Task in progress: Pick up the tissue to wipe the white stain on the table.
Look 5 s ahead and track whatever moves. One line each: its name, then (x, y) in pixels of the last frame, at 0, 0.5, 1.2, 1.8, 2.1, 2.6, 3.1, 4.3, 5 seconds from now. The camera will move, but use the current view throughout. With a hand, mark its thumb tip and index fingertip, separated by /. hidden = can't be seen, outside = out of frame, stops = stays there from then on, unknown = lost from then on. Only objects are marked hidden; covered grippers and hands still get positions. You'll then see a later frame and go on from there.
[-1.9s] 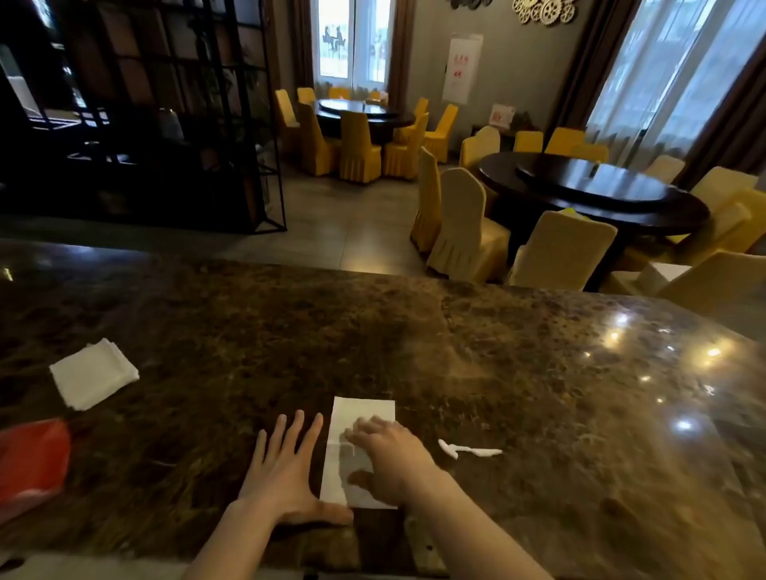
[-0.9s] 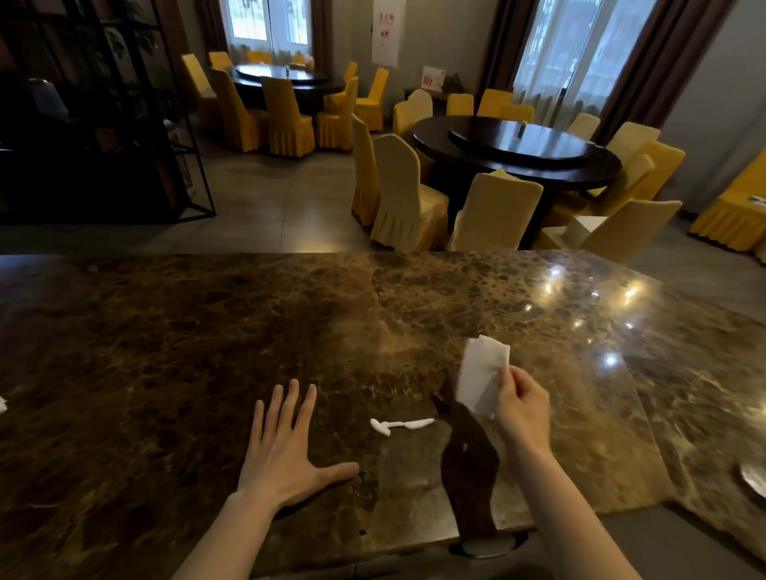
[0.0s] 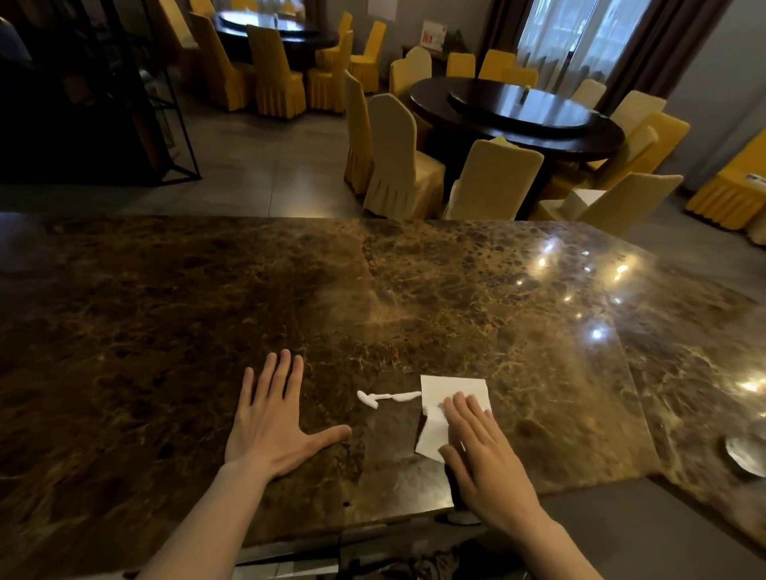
white paper tissue: (452, 417) (416, 395) (427, 366) (430, 378) (431, 361) (426, 369) (391, 383) (390, 387) (399, 371)
right hand: (445, 444)/(448, 399) (408, 417)/(411, 377) (419, 384)/(425, 348) (417, 400)/(425, 362) (421, 380)/(429, 344) (414, 386)/(422, 349) (373, 418)/(380, 376) (387, 427)/(373, 386) (404, 389)/(387, 362)

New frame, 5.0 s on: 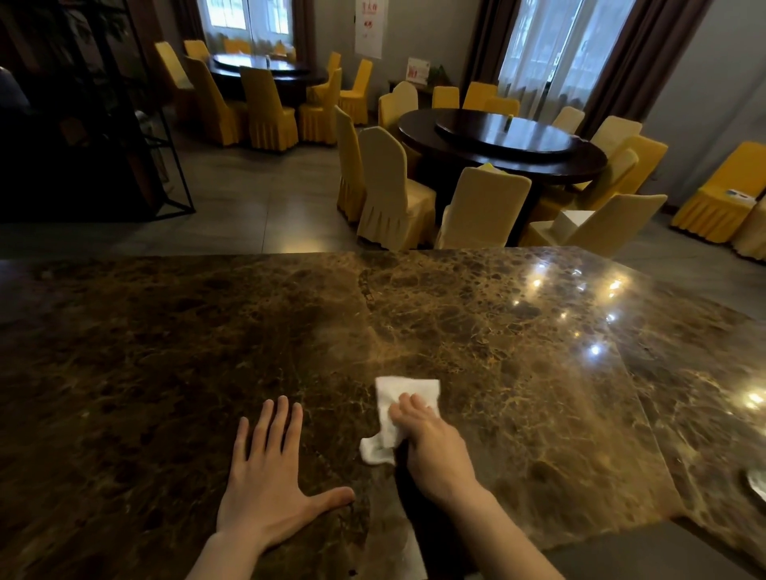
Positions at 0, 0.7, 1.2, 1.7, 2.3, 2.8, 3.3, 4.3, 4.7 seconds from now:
white paper tissue: (402, 415) (445, 398) (421, 406) (450, 403) (410, 429) (449, 413) (438, 455) (429, 447) (436, 447)
right hand: (408, 434)/(389, 405) (467, 421)/(445, 401) (429, 429)/(406, 406) (452, 432)/(432, 401) (421, 469)/(397, 446) (467, 427)/(450, 415) (426, 506)/(414, 451) (427, 484)/(406, 436) (427, 480)/(409, 453)

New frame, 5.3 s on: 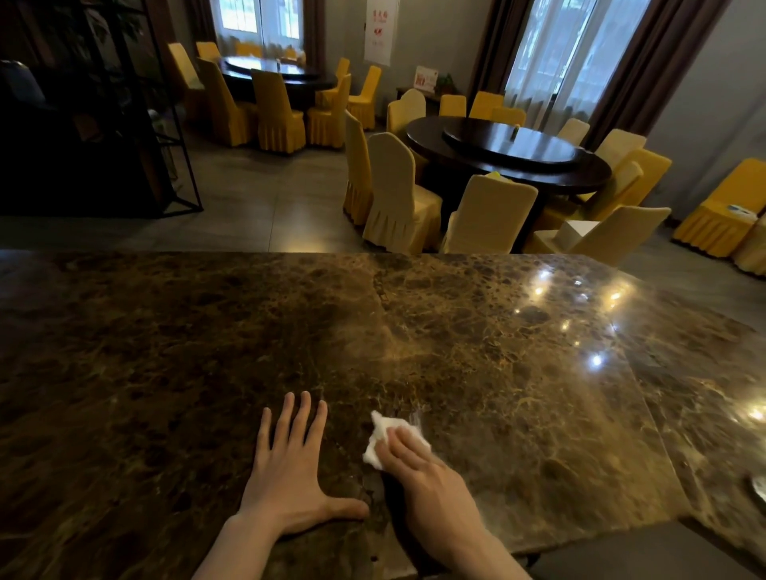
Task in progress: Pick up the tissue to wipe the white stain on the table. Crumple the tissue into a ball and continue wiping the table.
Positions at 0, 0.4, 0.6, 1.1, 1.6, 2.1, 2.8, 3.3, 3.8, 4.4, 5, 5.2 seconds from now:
white paper tissue: (395, 440) (423, 439) (445, 415) (470, 417) (500, 405) (464, 412) (470, 414) (436, 429) (431, 419) (401, 437) (425, 447) (472, 411)
right hand: (395, 480)/(374, 437) (423, 476)/(397, 437) (442, 446)/(421, 415) (477, 451)/(451, 410) (507, 415)/(505, 392) (467, 427)/(462, 407) (470, 432)/(466, 416) (422, 480)/(421, 460) (418, 447)/(413, 433) (388, 492)/(384, 471) (441, 487)/(420, 469) (483, 434)/(470, 422)

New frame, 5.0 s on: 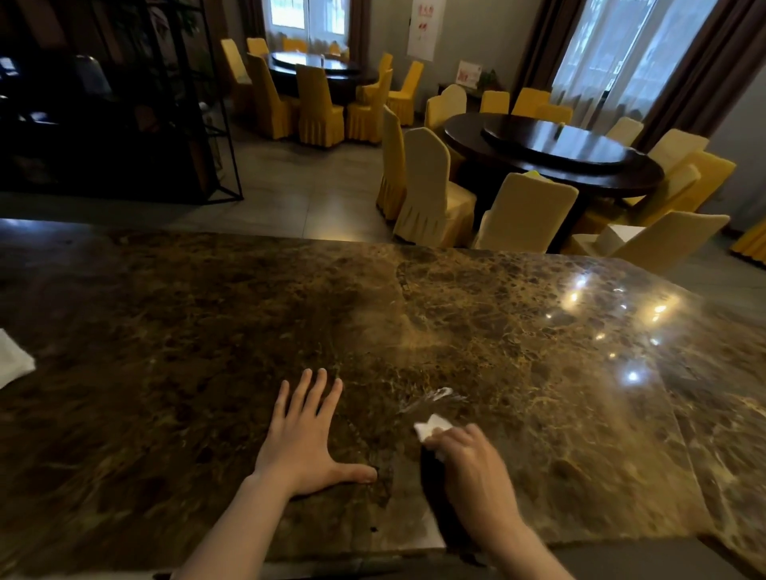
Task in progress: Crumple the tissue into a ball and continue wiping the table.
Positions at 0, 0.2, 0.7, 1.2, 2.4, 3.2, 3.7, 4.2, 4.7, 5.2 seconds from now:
white paper tissue: (433, 431) (484, 401) (475, 393) (460, 410) (445, 376) (462, 395) (435, 404) (424, 424) (403, 444) (413, 415)
right hand: (446, 471)/(427, 451) (493, 425)/(481, 413) (485, 406)/(486, 367) (470, 417)/(458, 397) (446, 390)/(435, 386) (460, 412)/(454, 411) (435, 414)/(430, 408) (416, 441)/(417, 440) (395, 463)/(398, 461) (412, 450)/(404, 428)

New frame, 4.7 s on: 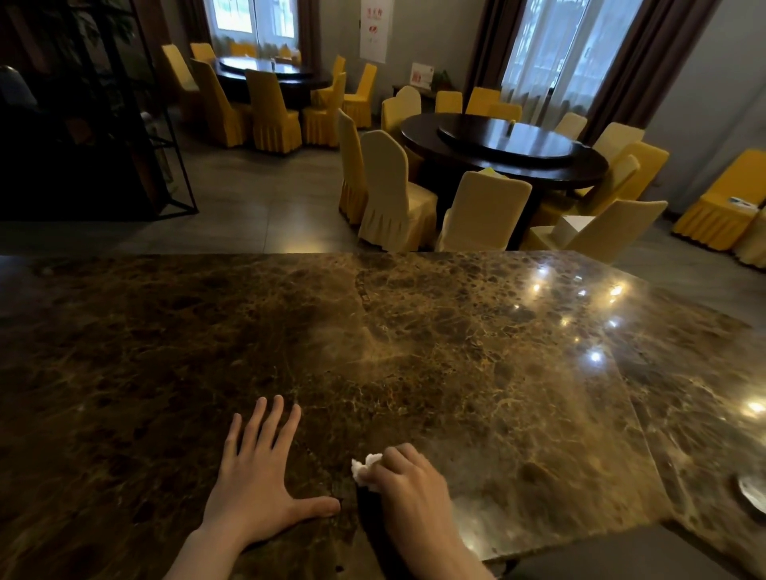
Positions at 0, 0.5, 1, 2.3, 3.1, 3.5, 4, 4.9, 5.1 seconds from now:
white paper tissue: (366, 469) (376, 435) (398, 389) (388, 413) (359, 430) (361, 394) (359, 391) (400, 425) (417, 420)
right hand: (359, 491)/(362, 489) (377, 473)/(367, 451) (401, 404)/(389, 397) (394, 438)/(378, 420) (367, 454)/(354, 438) (351, 420)/(355, 396) (347, 429)/(355, 392) (413, 469)/(401, 426) (409, 460)/(411, 423)

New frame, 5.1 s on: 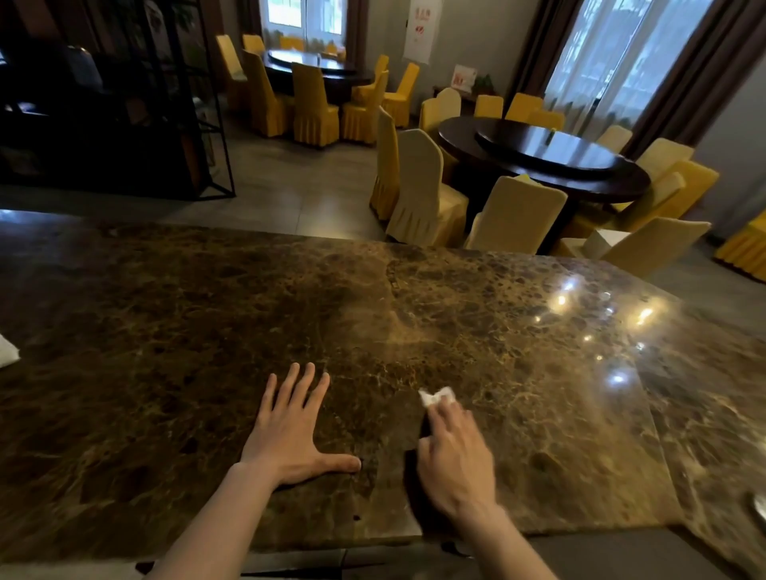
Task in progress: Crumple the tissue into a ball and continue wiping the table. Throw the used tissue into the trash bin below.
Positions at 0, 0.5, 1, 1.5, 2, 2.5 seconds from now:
white paper tissue: (438, 398) (447, 413) (448, 423) (443, 469) outside outside
left hand: (363, 458)/(323, 367) (360, 454)/(316, 369) (352, 460)/(302, 381) (357, 491)/(303, 410) (350, 499)/(302, 417) (349, 498)/(301, 417)
right hand: (428, 433)/(431, 401) (458, 445)/(441, 423) (456, 450)/(442, 428) (460, 482)/(448, 469) outside outside

